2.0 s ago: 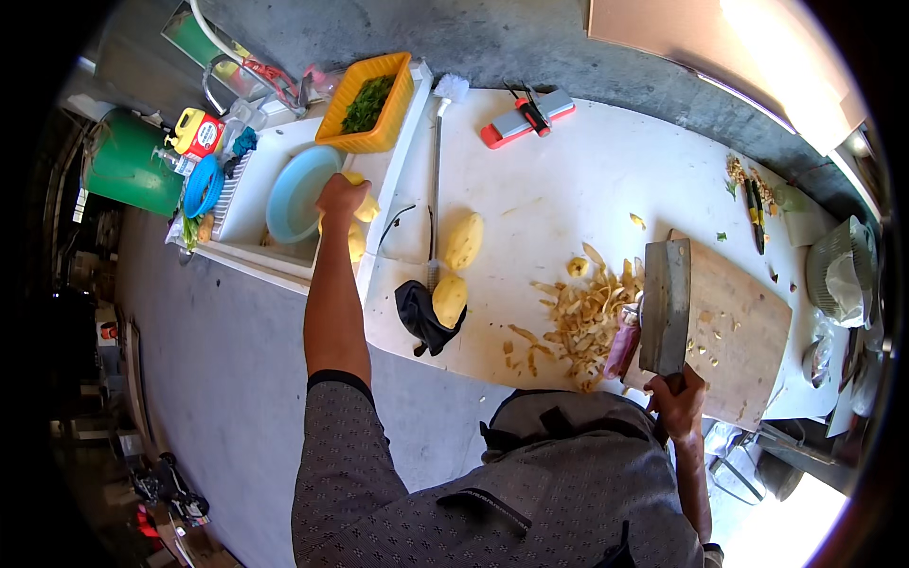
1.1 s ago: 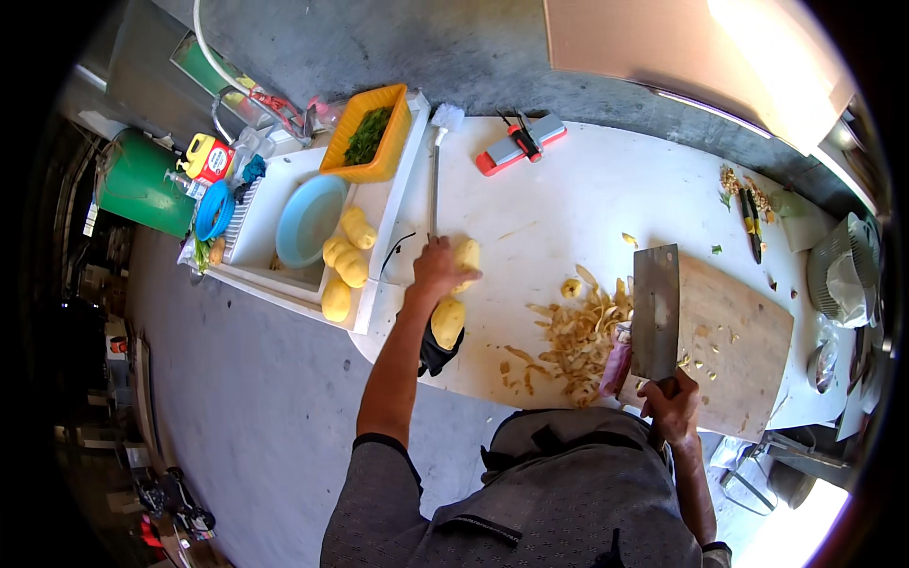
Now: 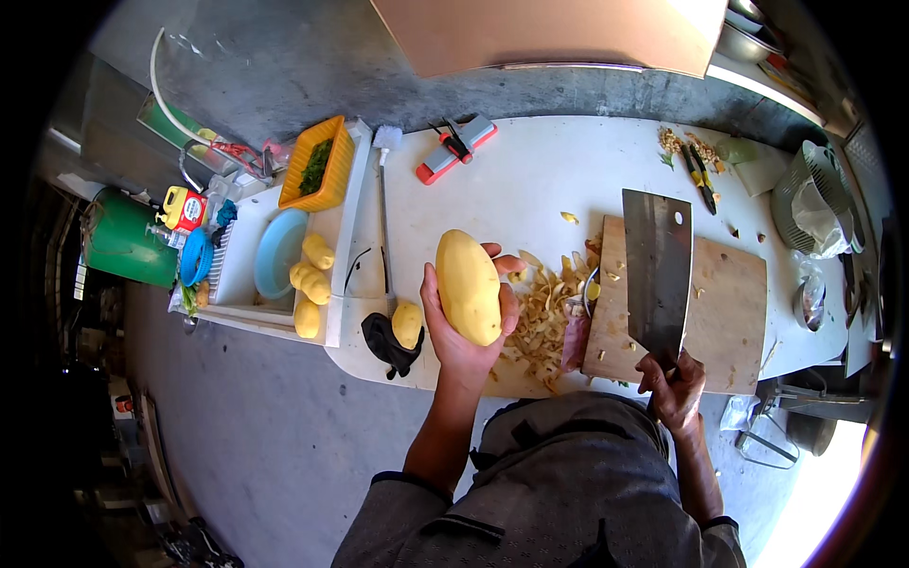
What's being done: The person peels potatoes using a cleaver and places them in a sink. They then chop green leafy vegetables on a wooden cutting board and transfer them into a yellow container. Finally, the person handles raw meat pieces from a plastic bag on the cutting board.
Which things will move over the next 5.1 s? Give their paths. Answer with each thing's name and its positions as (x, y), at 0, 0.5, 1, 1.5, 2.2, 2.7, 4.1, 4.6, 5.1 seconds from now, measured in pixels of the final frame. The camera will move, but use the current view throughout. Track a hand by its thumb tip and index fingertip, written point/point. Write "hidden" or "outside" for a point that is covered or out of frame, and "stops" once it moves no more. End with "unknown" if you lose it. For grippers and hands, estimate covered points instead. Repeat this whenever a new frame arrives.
steel cleaver: (658, 277) (675, 287) (723, 252) (699, 213) (655, 194) (611, 195) (589, 329) (590, 328) (587, 315)
long peeled potato: (469, 287) (503, 295) (553, 308) (539, 287) (544, 280) (560, 291) (536, 276) (532, 278) (539, 301)
left hand: (424, 267)/(493, 249) (458, 293)/(529, 254) (575, 335)/(568, 258) (519, 261)/(560, 224) (520, 226)/(564, 218) (540, 241)/(586, 231) (522, 235)/(574, 223) (519, 240)/(563, 234) (533, 255)/(574, 248)
right hand: (647, 363)/(649, 363) (669, 377)/(671, 378) (703, 366)/(705, 351) (693, 331)/(690, 318) (670, 306)/(668, 295) (610, 311)/(612, 285) (667, 347)/(661, 313) (664, 350)/(661, 320) (661, 349)/(659, 344)

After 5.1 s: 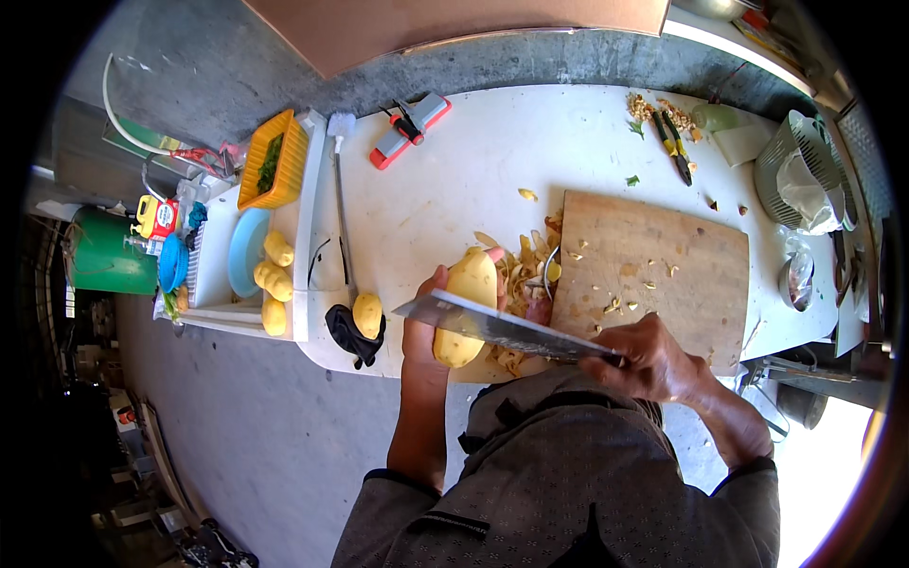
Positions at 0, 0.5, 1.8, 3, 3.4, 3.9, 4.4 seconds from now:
steel cleaver: (500, 328) (505, 309) (483, 356) (487, 350) (485, 346) (471, 334) (474, 295)
long peeled potato: (466, 302) (467, 327) (472, 275) (460, 275) (464, 273) (459, 265) (483, 364)
left hand: (434, 266)/(491, 249) (441, 276)/(482, 260) (425, 272)/(483, 245) (404, 291)/(460, 243) (410, 281)/(459, 248) (424, 301)/(460, 250) (424, 312)/(456, 275)
right hand: (589, 367)/(588, 360) (588, 360)/(592, 359) (581, 349)/(568, 317) (582, 338)/(573, 312) (583, 343)/(572, 308) (565, 327)/(554, 290) (568, 317)/(562, 275)

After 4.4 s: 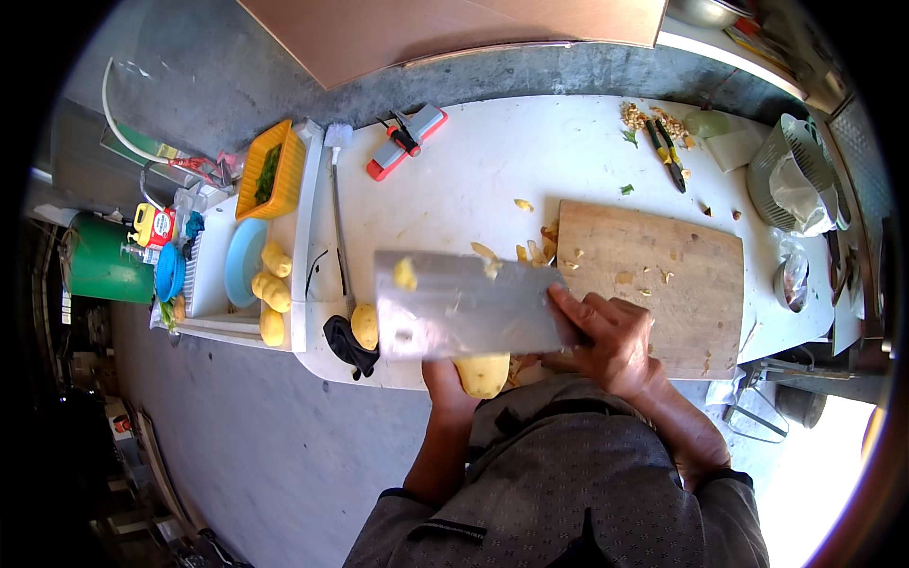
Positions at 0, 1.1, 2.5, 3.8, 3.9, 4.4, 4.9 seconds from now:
steel cleaver: (473, 304) (479, 324) (469, 363) (487, 285) (487, 282) (495, 279) (506, 266)
long peeled potato: (483, 372) (431, 318) (422, 306) (451, 334) (447, 329) (440, 304) (455, 308)
left hand: (425, 321)/(455, 285) (391, 297)/(429, 269) (385, 305)/(408, 268) (449, 314)/(443, 279) (431, 308)/(438, 278) (409, 291)/(428, 259) (418, 292)/(441, 275)
right hand: (566, 324)/(559, 284) (559, 361)/(552, 328) (556, 372)/(544, 351) (549, 368)/(551, 375) (545, 365)/(549, 375) (550, 362)/(554, 372) (555, 360)/(558, 367)

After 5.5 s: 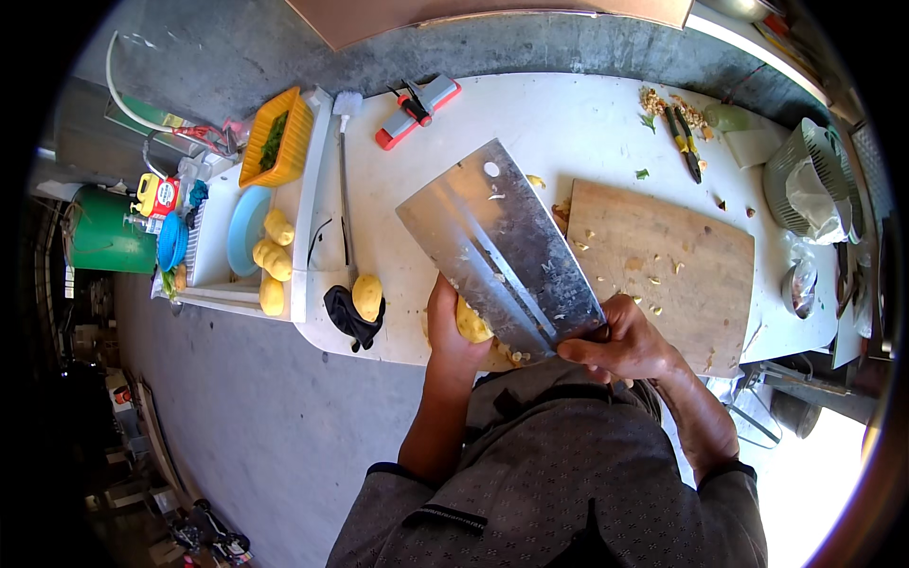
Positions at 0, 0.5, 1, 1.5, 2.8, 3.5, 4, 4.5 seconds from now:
steel cleaver: (501, 256) (497, 270) (510, 248) (552, 236) (583, 253) (590, 256) (578, 249) (569, 233)
long peeled potato: (472, 321) (481, 335) (469, 284) (458, 275) (412, 289) (368, 234) (371, 246) (371, 246)
left hand: (466, 284)/(472, 248) (461, 276)/(479, 260) (442, 257)/(472, 238) (415, 262)/(453, 245) (420, 307)/(379, 277) (371, 246)/(343, 225) (366, 300)/(342, 274) (374, 313)/(331, 275)
right hand: (564, 352)/(565, 356) (570, 348)/(575, 354) (563, 334)/(574, 342) (580, 325)/(587, 336) (590, 331)/(601, 344) (598, 330)/(600, 344) (589, 322)/(593, 333) (580, 344)/(581, 350)

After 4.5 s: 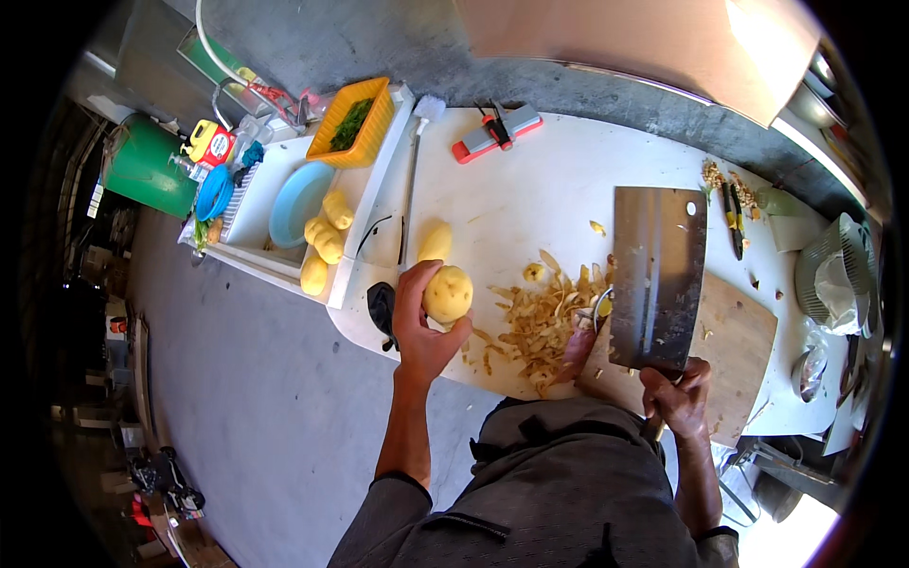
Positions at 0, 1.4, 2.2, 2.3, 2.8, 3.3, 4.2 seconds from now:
steel cleaver: (658, 278) (671, 243) (625, 241) (623, 244) (648, 291) (701, 351) (768, 387)
plump peeled potato: (447, 294) (513, 283) (561, 304) (560, 306) (438, 304) (463, 306) (455, 281)
left hand: (465, 312)/(439, 265) (531, 296)/(538, 265) (618, 336)/(578, 277) (617, 338)/(577, 280) (464, 316)/(443, 301) (462, 327)/(435, 298) (695, 344)/(705, 301)
right hand: (648, 373)/(647, 379) (643, 356)/(645, 349) (612, 348)/(614, 344) (615, 347)/(615, 348) (645, 354)/(646, 364) (686, 400)/(683, 409) (743, 422)/(736, 428)

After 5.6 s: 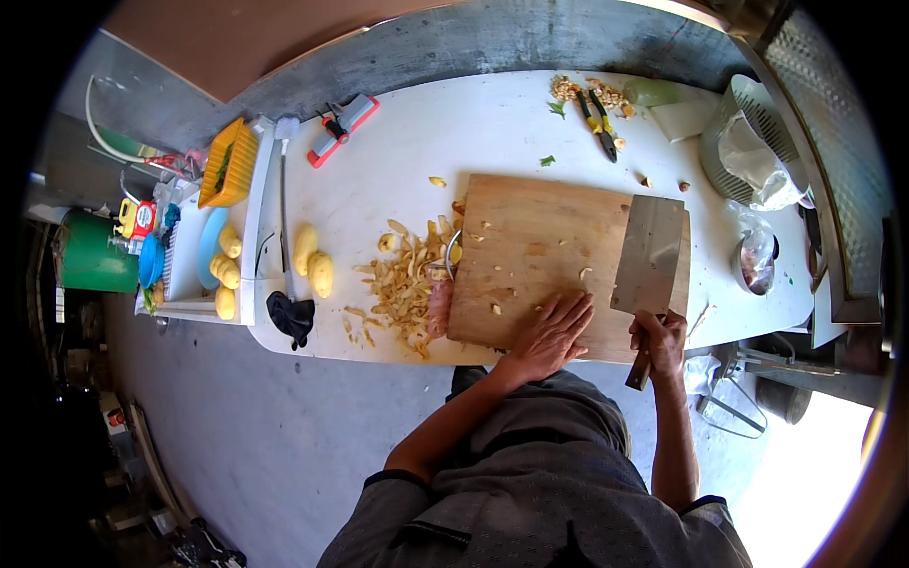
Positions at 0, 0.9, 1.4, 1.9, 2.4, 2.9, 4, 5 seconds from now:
steel cleaver: (648, 257) (730, 251) (697, 312) (608, 295) (504, 296) (483, 293) (488, 241) (226, 256)
yellow basket of chopped greens: (226, 165) (226, 165) (226, 165) (226, 165) (226, 165) (226, 165) (221, 164) (229, 184)
left hand: (585, 348)/(591, 306) (634, 270)/(643, 239) (490, 231)/(490, 201) (353, 338)/(346, 334) (211, 343)/(200, 334) (161, 306)/(149, 297) (202, 200)/(196, 196) (188, 229)/(182, 229)
right hand: (640, 312)/(638, 318) (704, 310)/(699, 319) (683, 356)/(676, 372) (616, 340)/(615, 350) (534, 341)/(539, 335) (514, 352)/(524, 346) (513, 321)/(521, 302) (187, 195)/(205, 195)

